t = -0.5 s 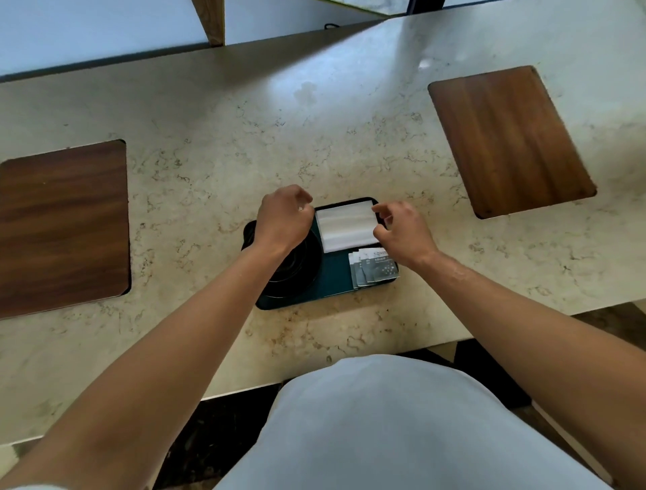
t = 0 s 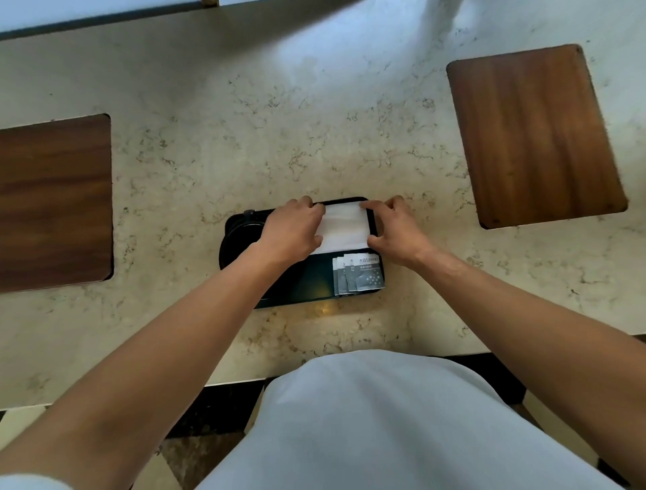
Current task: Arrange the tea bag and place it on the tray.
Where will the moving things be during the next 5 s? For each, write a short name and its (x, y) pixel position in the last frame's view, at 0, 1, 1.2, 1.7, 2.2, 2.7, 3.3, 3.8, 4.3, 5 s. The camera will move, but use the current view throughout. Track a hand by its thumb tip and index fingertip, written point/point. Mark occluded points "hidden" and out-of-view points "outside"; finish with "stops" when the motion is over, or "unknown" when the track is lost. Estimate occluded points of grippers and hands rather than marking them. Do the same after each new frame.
stack of grey-and-white tea bag sachets: (358, 274) (358, 274) (358, 274) (358, 274) (358, 274) (355, 275) (341, 277) stops
left hand: (316, 235)/(314, 213) (314, 248)/(310, 218) (315, 248)/(310, 218) (317, 240)/(314, 211) (348, 262)/(346, 243) (339, 285)/(340, 255) (322, 286)/(324, 261) (320, 279)/(320, 265) (318, 280)/(319, 272) (328, 282)/(327, 271)
right hand: (372, 238)/(365, 202) (367, 240)/(363, 197) (364, 238)/(359, 199) (366, 237)/(363, 197) (369, 255)/(369, 234) (355, 278)/(361, 248) (337, 281)/(342, 253) (329, 278)/(341, 251) (328, 278)/(342, 251) (341, 278)/(349, 251)

